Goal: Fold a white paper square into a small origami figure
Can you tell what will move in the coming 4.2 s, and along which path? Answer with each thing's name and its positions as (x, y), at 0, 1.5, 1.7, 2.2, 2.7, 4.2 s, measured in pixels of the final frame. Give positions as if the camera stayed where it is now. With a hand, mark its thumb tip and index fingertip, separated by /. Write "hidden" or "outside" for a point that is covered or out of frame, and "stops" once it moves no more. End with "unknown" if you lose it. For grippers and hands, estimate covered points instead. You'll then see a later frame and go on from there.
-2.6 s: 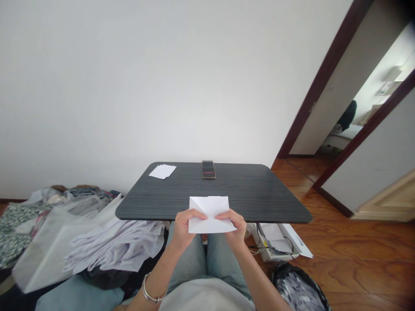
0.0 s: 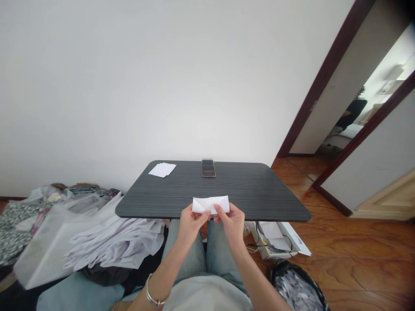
left hand: (211, 212)/(208, 206) (206, 207)/(200, 201) (206, 206)/(200, 201) (203, 204)/(195, 196) (206, 212)/(201, 205) (214, 214)/(210, 209)
right hand: (216, 205)/(217, 211) (220, 204)/(219, 203) (222, 203)/(220, 202) (218, 207)/(216, 210) (217, 206)/(216, 211) (219, 210)/(216, 216)

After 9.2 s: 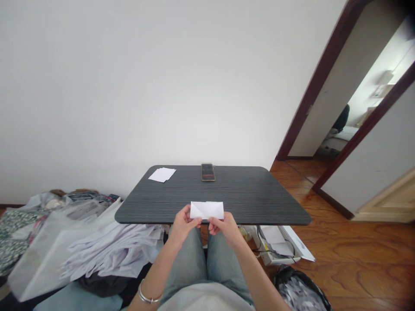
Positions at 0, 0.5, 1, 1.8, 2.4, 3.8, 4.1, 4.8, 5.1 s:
left hand: (204, 218)/(201, 208) (204, 214)/(203, 211) (204, 215)/(201, 211) (202, 216)/(201, 213) (204, 221)/(200, 211) (203, 220)/(202, 223) (204, 222)/(206, 219) (202, 222)/(199, 223) (202, 220)/(199, 223)
right hand: (207, 218)/(209, 226) (207, 217)/(208, 226) (206, 216)/(206, 217) (209, 211)/(210, 217) (212, 211)/(212, 217) (204, 220)/(207, 227) (204, 221)/(207, 228) (216, 220)/(218, 224) (215, 215)/(216, 220)

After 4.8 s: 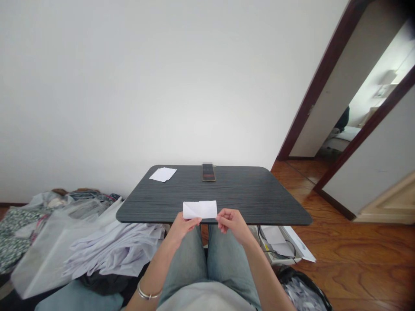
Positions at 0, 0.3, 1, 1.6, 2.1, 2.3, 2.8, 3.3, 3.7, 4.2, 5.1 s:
white folded paper square: (200, 209) (200, 209) (207, 209) (208, 208) (210, 208) (209, 208) (208, 209) (207, 211) (208, 216) (213, 226) (209, 211)
left hand: (203, 219)/(200, 220) (203, 218)/(200, 220) (194, 217)/(191, 223) (191, 213)/(192, 219) (205, 216)/(204, 221) (199, 214)/(198, 221) (197, 215)/(197, 221) (200, 212)/(199, 204) (197, 215)/(196, 217) (201, 222)/(201, 225) (200, 222)/(206, 218)
right hand: (216, 217)/(218, 221) (216, 212)/(216, 217) (214, 214)/(217, 222) (216, 213)/(218, 221) (217, 214)/(221, 223) (217, 214)/(220, 224) (216, 215)/(219, 224) (216, 216)/(219, 225) (227, 208)/(218, 217) (219, 225)/(216, 217) (221, 214)/(220, 210)

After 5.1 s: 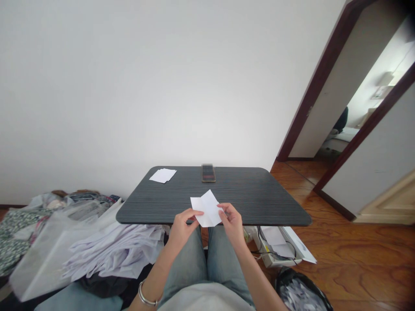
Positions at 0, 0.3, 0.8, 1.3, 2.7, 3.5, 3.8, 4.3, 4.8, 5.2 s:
left hand: (199, 219)/(204, 215) (196, 217)/(199, 216) (199, 217)/(201, 217) (203, 217)/(200, 220) (211, 217)/(200, 205) (208, 214)/(196, 198) (207, 214)/(197, 199) (206, 213)/(200, 208) stops
right hand: (219, 211)/(218, 208) (222, 212)/(215, 212) (216, 219)/(216, 219) (216, 217)/(217, 219) (214, 212)/(220, 218) (216, 210)/(217, 210) (216, 210)/(215, 211) (220, 209)/(215, 210) (220, 210)/(217, 211) (218, 211)/(217, 218)

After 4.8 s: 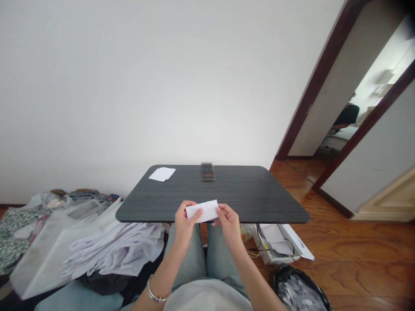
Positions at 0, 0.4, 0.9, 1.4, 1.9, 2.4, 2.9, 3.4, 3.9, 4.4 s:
left hand: (203, 209)/(196, 207) (201, 208)/(195, 205) (202, 209)/(195, 205) (202, 208)/(196, 205) (203, 209)/(196, 201) (205, 212)/(197, 198) stops
right hand: (216, 207)/(213, 208) (214, 208)/(214, 215) (216, 208)/(215, 217) (216, 210)/(216, 220) (207, 217)/(208, 220) (203, 218)/(204, 224) (212, 217)/(215, 223) (211, 217)/(212, 222) (206, 220)/(208, 225) (218, 217)/(220, 222)

